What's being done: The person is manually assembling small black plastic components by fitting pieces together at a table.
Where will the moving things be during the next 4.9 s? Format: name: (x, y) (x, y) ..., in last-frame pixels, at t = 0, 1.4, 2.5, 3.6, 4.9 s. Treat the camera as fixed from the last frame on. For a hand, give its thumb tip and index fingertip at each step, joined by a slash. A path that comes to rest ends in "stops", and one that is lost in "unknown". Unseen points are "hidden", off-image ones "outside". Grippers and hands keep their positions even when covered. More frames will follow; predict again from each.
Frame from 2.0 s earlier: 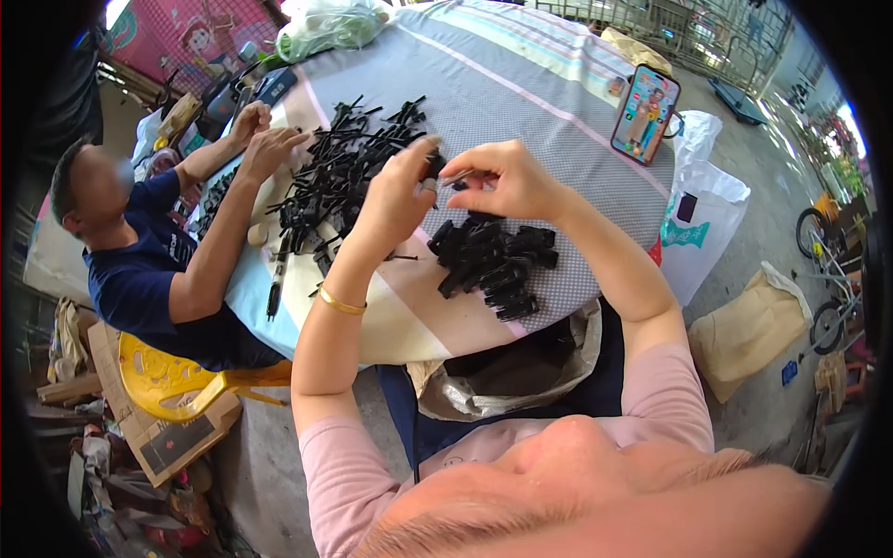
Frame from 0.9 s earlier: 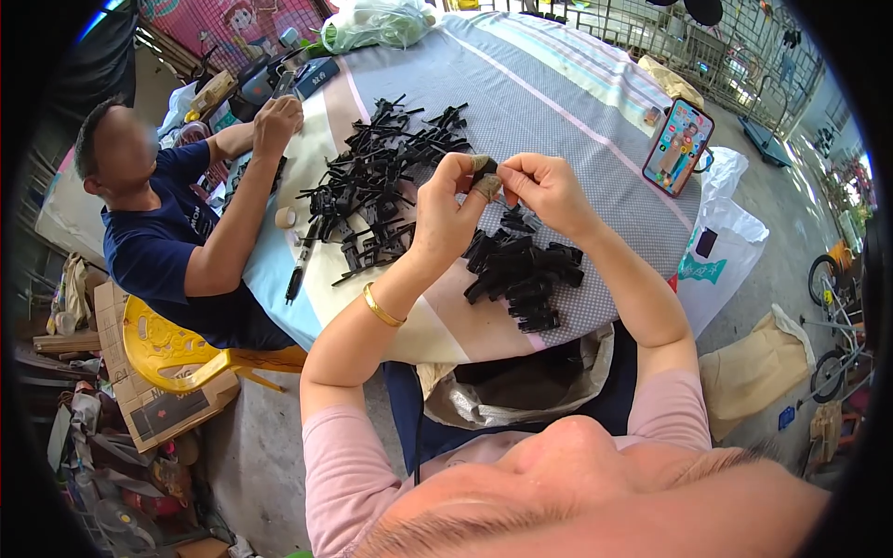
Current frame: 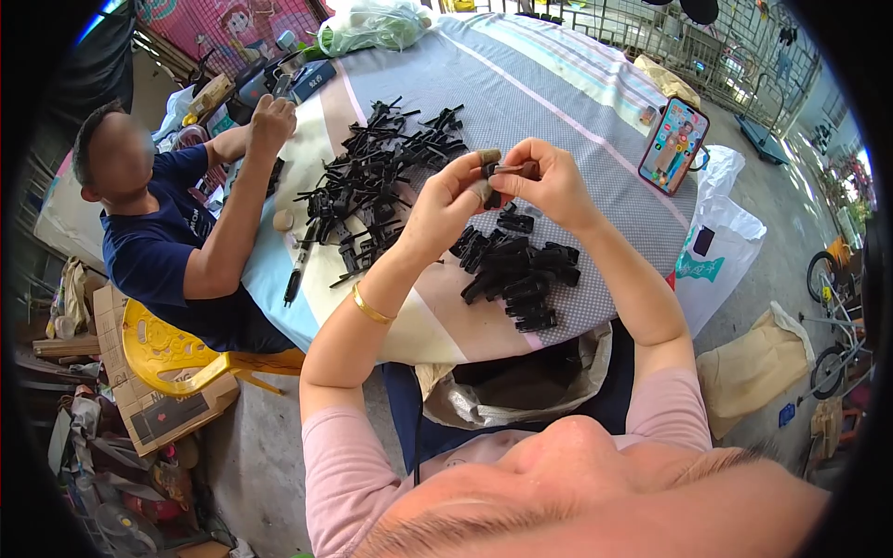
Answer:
black plastic clip piece: hidden (450, 167) (481, 201) (465, 165) (472, 168)
left hand: (485, 185)/(494, 159) (537, 261)/(546, 230) (466, 196)/(496, 173) (471, 174)/(465, 158) (487, 182)/(478, 162)
right hand: (495, 182)/(502, 171) (480, 158)/(464, 149) (504, 202)/(489, 184) (486, 168)/(480, 172) (495, 169)/(480, 172)

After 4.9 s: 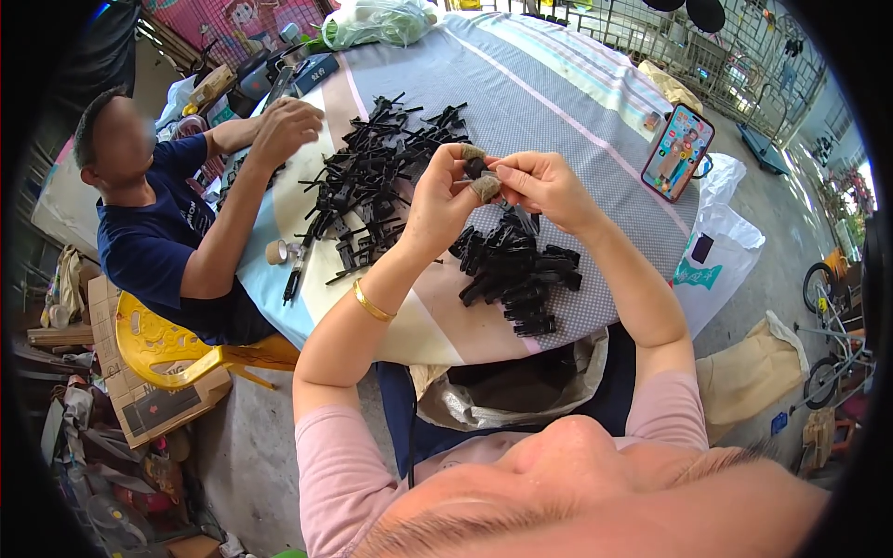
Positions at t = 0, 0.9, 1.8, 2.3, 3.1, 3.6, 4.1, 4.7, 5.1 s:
black plastic clip piece: (476, 167) (510, 208) stops
black plastic clip piece: hidden (455, 175) (478, 187) (502, 167) (485, 168) (485, 167) (476, 166) (484, 173) (479, 177)
left hand: (490, 182)/(481, 161) (462, 182)/(455, 156) (466, 184)/(463, 170) (505, 203)/(481, 144) (487, 183)/(480, 159) (479, 184)/(476, 164) (462, 160)/(476, 144) (495, 190)/(489, 160) (486, 187)/(479, 166)
right hand: (498, 169)/(483, 172) (511, 157)/(509, 157) (499, 208)/(489, 199) (502, 184)/(500, 181) (505, 169)/(501, 177) (499, 179)/(494, 190) (504, 185)/(507, 165) (503, 171)/(494, 176) (497, 177)/(484, 184)

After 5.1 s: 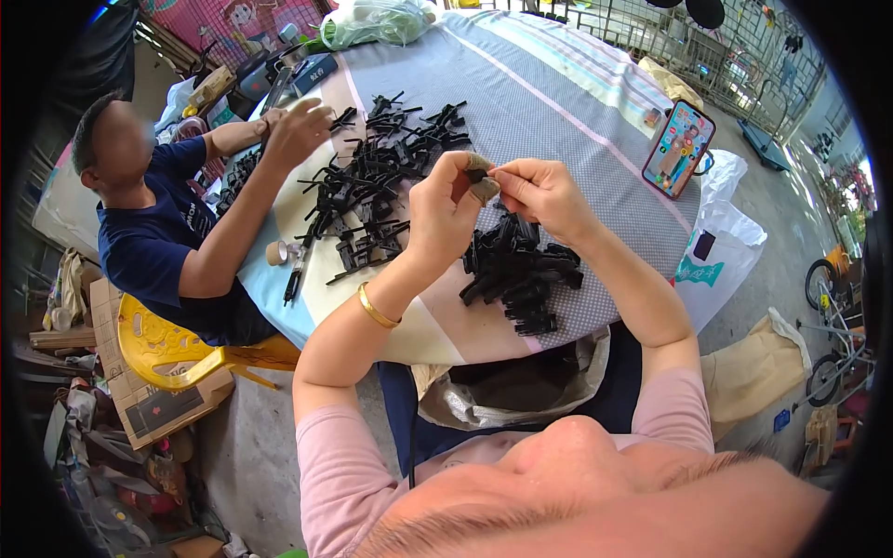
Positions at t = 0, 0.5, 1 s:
right hand: (497, 175)/(484, 182) (531, 142)/(523, 147) (489, 203)/(492, 190)

